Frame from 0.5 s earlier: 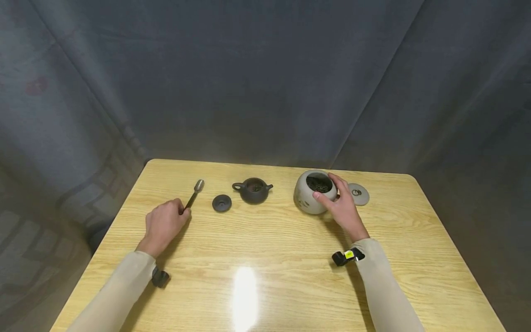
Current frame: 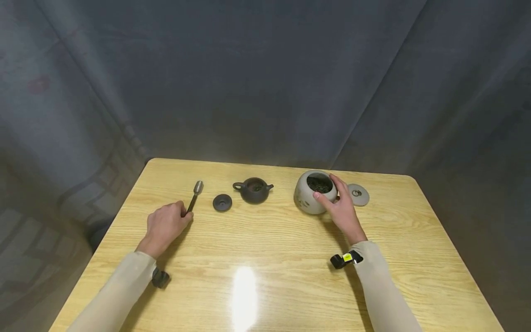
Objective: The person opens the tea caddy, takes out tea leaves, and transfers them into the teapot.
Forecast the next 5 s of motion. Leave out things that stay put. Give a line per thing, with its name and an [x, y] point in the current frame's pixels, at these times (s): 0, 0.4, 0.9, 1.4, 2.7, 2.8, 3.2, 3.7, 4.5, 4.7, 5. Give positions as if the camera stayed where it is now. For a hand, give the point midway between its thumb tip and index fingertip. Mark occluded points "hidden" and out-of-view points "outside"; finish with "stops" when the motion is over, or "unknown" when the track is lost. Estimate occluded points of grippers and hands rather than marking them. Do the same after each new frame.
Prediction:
small dark teapot lid: [222, 202] [222, 202] [222, 202] [222, 202] [222, 202] [222, 202] [224, 201] [227, 192] [252, 181] [254, 183] [256, 183]
left hand: [187, 218] [187, 217] [194, 210] [204, 209] [222, 203] [222, 204] [223, 204] [226, 194] [252, 180] [255, 180] [258, 181]
right hand: [327, 184] [331, 186] [329, 191] [306, 201] [271, 192] [271, 190] [269, 184] [263, 187] stops

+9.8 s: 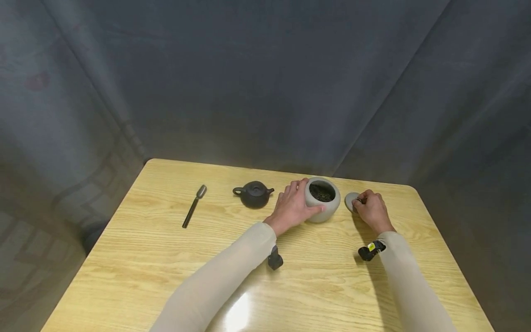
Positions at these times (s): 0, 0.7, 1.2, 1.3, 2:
round gray tea caddy lid: [355, 202] [355, 202] [358, 205] [359, 204] [353, 185]
right hand: [362, 202] [365, 202] [369, 197] [369, 197] [362, 180]

